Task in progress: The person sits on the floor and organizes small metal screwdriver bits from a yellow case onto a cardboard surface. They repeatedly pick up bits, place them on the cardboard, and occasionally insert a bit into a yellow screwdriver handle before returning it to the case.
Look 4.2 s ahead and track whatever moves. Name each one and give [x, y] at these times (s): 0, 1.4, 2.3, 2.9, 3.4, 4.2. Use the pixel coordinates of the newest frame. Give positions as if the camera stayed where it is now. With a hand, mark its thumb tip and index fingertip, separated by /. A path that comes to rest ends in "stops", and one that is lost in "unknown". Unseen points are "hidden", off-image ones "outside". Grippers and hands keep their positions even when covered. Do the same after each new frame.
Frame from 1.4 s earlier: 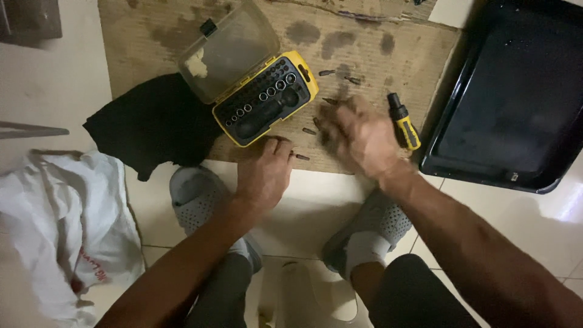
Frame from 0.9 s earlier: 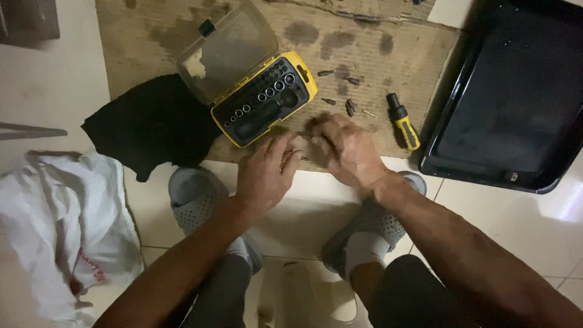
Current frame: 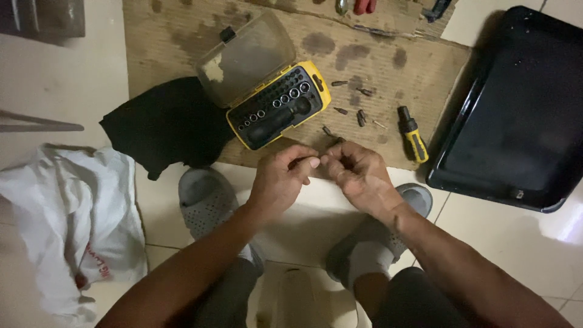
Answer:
dark metal screwdriver bit: hidden [298, 161] [297, 165] [299, 167] [306, 159] [315, 158]
left hand: [315, 158]/[317, 156] [296, 163]/[288, 166] [297, 168]/[288, 167] [298, 170]/[292, 168] [305, 161]/[299, 159] [308, 158]/[309, 149]
right hand: [327, 156]/[325, 160] [302, 78]/[304, 77] [315, 91]/[321, 86] [315, 93]/[314, 91] [310, 155]/[312, 158] [320, 159]/[322, 153]

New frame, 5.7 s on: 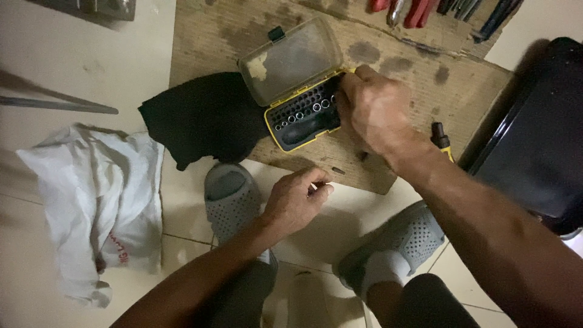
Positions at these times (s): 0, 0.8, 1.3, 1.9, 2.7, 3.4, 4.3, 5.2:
dark metal screwdriver bit: [338, 170] [338, 170] [339, 171] [343, 174] [343, 171] [353, 163] [354, 109] hidden
left hand: [326, 187]/[329, 180] [322, 187]/[324, 180] [332, 179]/[328, 170] [339, 170]/[337, 166] [336, 166]/[334, 176] [351, 166]/[349, 159] [341, 186]/[337, 178] [329, 192]/[327, 185]
right hand: [340, 90]/[348, 93] [372, 119]/[375, 115] [336, 174]/[344, 176] [344, 176]/[346, 172] [349, 172]/[349, 175] [356, 173]/[357, 164] [357, 119]/[358, 109] [331, 90]/[329, 97]

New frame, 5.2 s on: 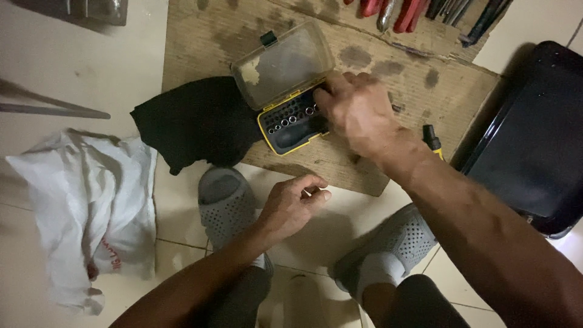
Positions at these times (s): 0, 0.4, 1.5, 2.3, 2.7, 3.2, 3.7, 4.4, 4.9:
dark metal screwdriver bit: [368, 152] [368, 152] [361, 173] [364, 160] stops
dark metal screwdriver bit: [390, 133] [390, 133] [390, 133] [386, 135] [374, 156] [364, 165] [352, 189] [336, 180] [335, 176]
left hand: [326, 193]/[324, 186] [326, 194]/[325, 187] [344, 183]/[335, 181] [340, 174]/[333, 173] [353, 169]/[345, 165] [358, 166]/[354, 161] [348, 186]/[344, 182] [335, 182]/[333, 181] [337, 181]/[333, 179]
right hand: [326, 93]/[325, 100] [388, 100]/[375, 80] [357, 179]/[361, 179] [379, 146]/[395, 145] [379, 158]/[380, 159] [363, 173]/[361, 172] [358, 187]/[354, 188] [362, 166]/[370, 156] [367, 187]/[369, 162]

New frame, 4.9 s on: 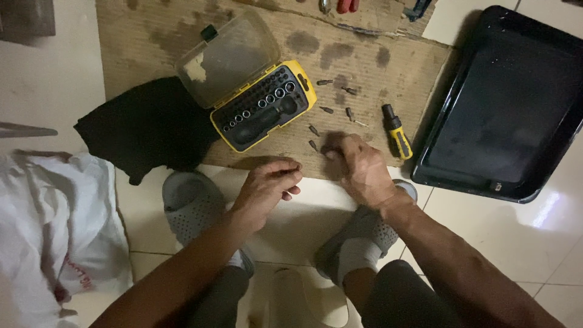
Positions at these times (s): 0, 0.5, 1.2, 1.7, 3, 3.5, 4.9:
dark metal screwdriver bit: [326, 150] [309, 169] [308, 170] [310, 162] [296, 156] hidden hidden
left hand: [303, 171]/[301, 170] [305, 166]/[303, 161] [306, 164]/[301, 159] [304, 159]/[303, 149] [291, 150]/[288, 140] [286, 158]/[285, 151] [284, 171]/[286, 162]
right hand: [338, 173]/[336, 148] [310, 179]/[308, 175] [312, 174]/[313, 163] [313, 168]/[313, 166] [306, 157]/[306, 150] [276, 97]/[275, 87] [316, 109]/[315, 85]

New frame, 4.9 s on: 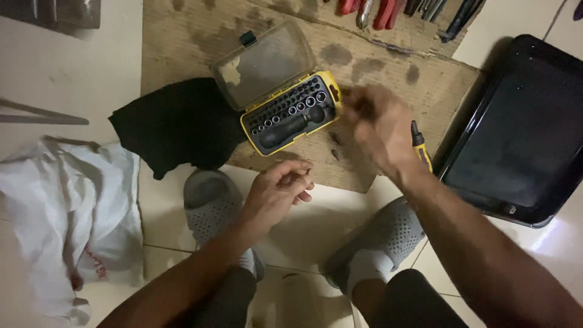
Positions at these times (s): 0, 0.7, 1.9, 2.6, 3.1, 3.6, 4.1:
dark metal screwdriver bit: [335, 155] [325, 176] hidden hidden hidden hidden hidden
dark metal screwdriver bit: [353, 95] [353, 95] [353, 95] [333, 186] [332, 186] [332, 189] hidden
left hand: [309, 178]/[310, 169] [310, 169]/[306, 164] [311, 175]/[312, 174] [322, 172]/[322, 177] [332, 186]/[327, 186] [330, 188]/[327, 187] [329, 189]/[329, 198]
right hand: [355, 121]/[350, 97] [329, 181]/[332, 182] [363, 120]/[375, 120] [342, 192]/[347, 193] [336, 188]/[337, 193] [335, 194]/[336, 194] [374, 133]/[381, 129]

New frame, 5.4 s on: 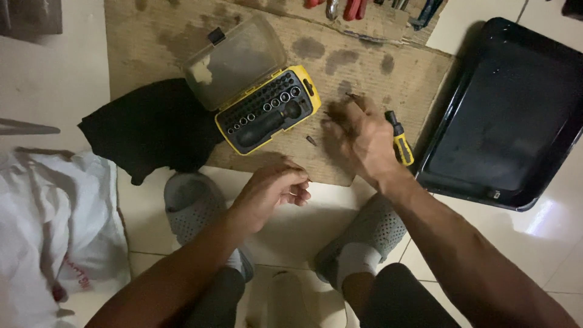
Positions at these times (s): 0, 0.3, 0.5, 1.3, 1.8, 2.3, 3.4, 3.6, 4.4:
dark metal screwdriver bit: hidden hidden [304, 164] [298, 163] [309, 150] [297, 159] [290, 159] [288, 158] [270, 90]
left hand: [307, 172]/[308, 184] [298, 172]/[299, 179] [299, 162]/[303, 166] [295, 153]/[303, 156] [286, 164]/[292, 161] [297, 158]/[301, 167] [292, 162]/[291, 167] [289, 162]/[290, 167] [285, 173]/[290, 173]
right hand: [330, 123]/[338, 113] [323, 136]/[331, 123] [307, 168]/[304, 155] [298, 167]/[298, 161] [310, 157]/[313, 151] [297, 164]/[298, 154] [299, 159]/[299, 157] [293, 157]/[294, 154] [278, 99]/[278, 94]

